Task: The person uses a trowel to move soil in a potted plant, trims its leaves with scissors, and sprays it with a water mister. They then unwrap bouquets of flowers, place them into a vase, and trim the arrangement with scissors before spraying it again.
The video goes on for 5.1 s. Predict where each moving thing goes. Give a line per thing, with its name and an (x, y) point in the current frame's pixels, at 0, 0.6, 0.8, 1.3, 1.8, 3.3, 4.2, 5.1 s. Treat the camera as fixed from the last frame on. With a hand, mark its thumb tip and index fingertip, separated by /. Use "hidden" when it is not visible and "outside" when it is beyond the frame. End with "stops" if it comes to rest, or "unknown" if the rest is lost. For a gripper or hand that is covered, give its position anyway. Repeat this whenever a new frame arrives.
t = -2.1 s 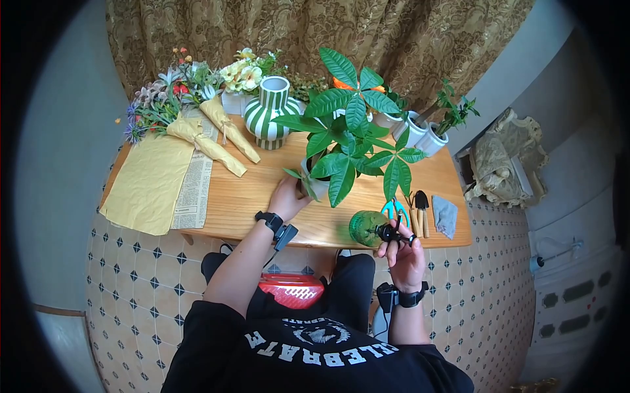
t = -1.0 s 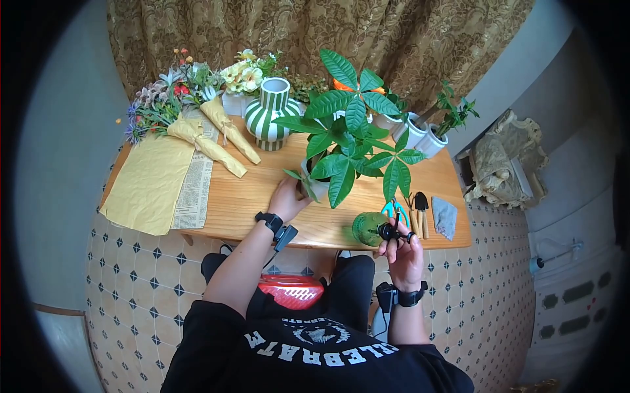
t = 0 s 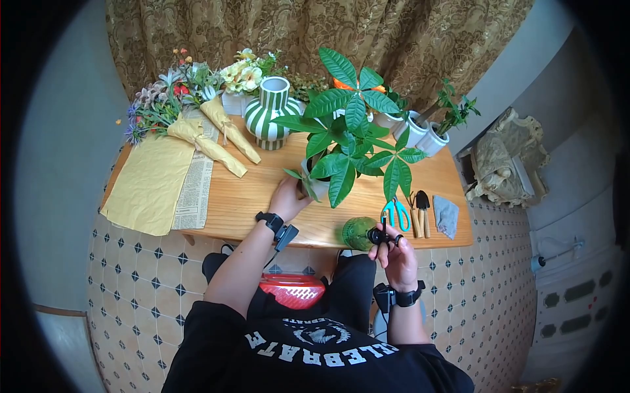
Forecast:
green glass spray mister with black pump: (363, 234) (360, 240) (358, 239) (364, 235) (355, 244) (373, 231) (366, 234) (360, 239)
right hand: (406, 237)/(379, 225) (398, 237)/(373, 229) (397, 242)/(373, 231) (396, 248)/(379, 231) (399, 253)/(375, 236) (415, 236)/(390, 223) (403, 239)/(381, 226) (394, 243)/(374, 231)

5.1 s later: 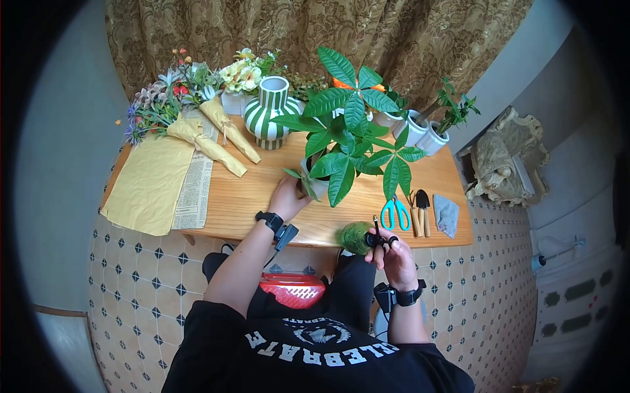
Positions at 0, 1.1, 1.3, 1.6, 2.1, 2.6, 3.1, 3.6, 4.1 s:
green glass spray mister with black pump: (359, 238) (359, 237) (357, 237) (362, 235) (374, 231) (367, 225) (369, 229) (367, 231) (360, 234)
right hand: (394, 242)/(374, 230) (393, 244)/(374, 229) (395, 242)/(372, 230) (395, 240)/(373, 229) (412, 233)/(389, 221) (409, 239)/(386, 221) (404, 238)/(386, 222) (405, 232)/(383, 220) (395, 237)/(373, 226)

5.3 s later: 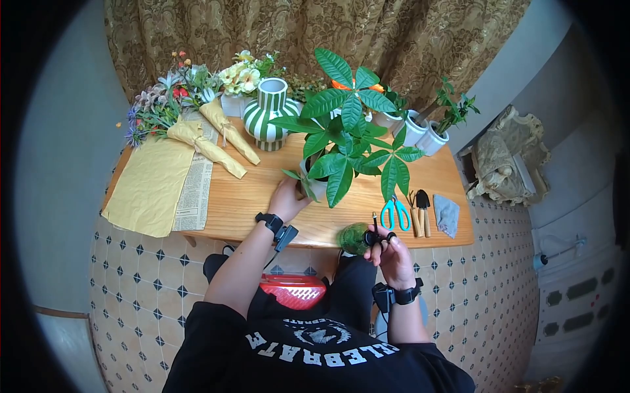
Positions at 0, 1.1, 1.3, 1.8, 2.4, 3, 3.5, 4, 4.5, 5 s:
green glass spray mister with black pump: (357, 238) (359, 225) (368, 228) (369, 230) (349, 236) (344, 238) (336, 250) (344, 243) (377, 228) (370, 227)
right hand: (397, 235)/(372, 227) (389, 228)/(369, 216) (399, 227)/(379, 218) (405, 230)/(386, 221) (393, 244)/(369, 238) (367, 259)/(355, 251) (360, 269)/(343, 258) (366, 259)/(351, 251) (402, 234)/(388, 230) (394, 237)/(380, 230)

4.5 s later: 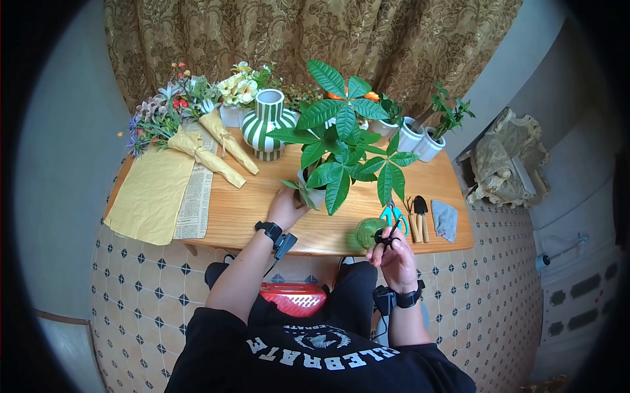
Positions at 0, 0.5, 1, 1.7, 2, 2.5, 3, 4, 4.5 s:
green glass spray mister with black pump: (373, 234) (366, 233) (349, 233) (325, 251) (326, 254) (338, 250) (346, 240) (361, 234) (360, 230)
right hand: (398, 239)/(384, 235) (390, 242)/(376, 236) (371, 254)/(358, 243) (330, 280)/(320, 269) (328, 283)/(321, 272) (358, 265)/(340, 257) (357, 257)/(350, 250) (380, 240)/(367, 235) (372, 250)/(364, 236)

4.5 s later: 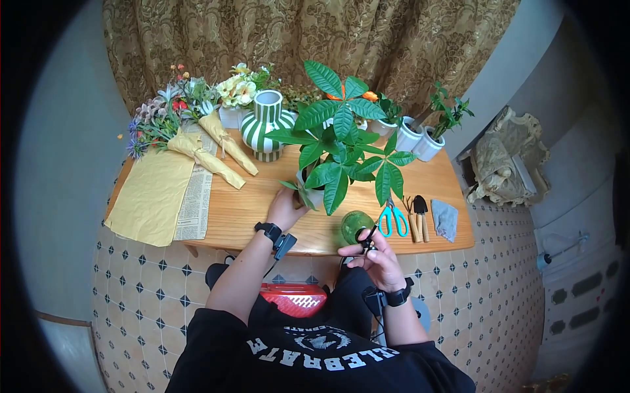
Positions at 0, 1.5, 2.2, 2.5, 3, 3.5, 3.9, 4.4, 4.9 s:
green glass spray mister with black pump: (358, 230) (345, 237) (356, 234) (361, 232) (349, 235) (340, 242) (327, 251) (330, 252) (340, 243)
right hand: (371, 250)/(362, 236) (349, 262)/(344, 252) (383, 239)/(369, 235) (385, 238)/(372, 233) (368, 253)/(357, 242) (354, 261)/(345, 251) (339, 278)/(328, 265) (345, 273)/(330, 262) (351, 263)/(340, 253)

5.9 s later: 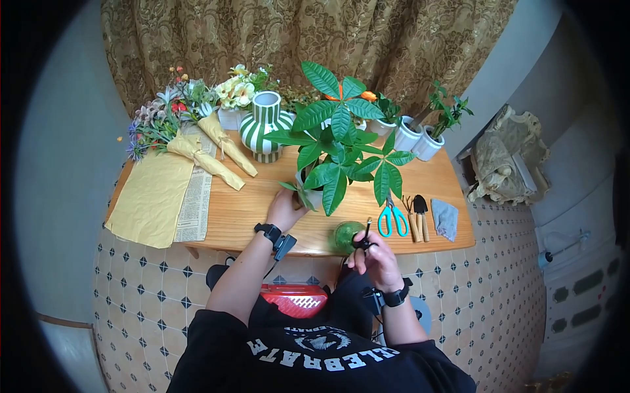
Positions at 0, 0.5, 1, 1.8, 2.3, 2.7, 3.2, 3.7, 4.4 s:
green glass spray mister with black pump: (351, 239) (368, 232) (358, 236) (329, 253) (326, 267) (331, 254) (339, 245) (356, 233) (350, 240)
right hand: (372, 246)/(358, 238) (386, 237)/(371, 231) (372, 243)/(360, 236) (336, 276)/(326, 266) (328, 285)/(321, 277) (332, 283)/(325, 273) (348, 264)/(339, 256) (365, 249)/(356, 241) (369, 249)/(356, 241)

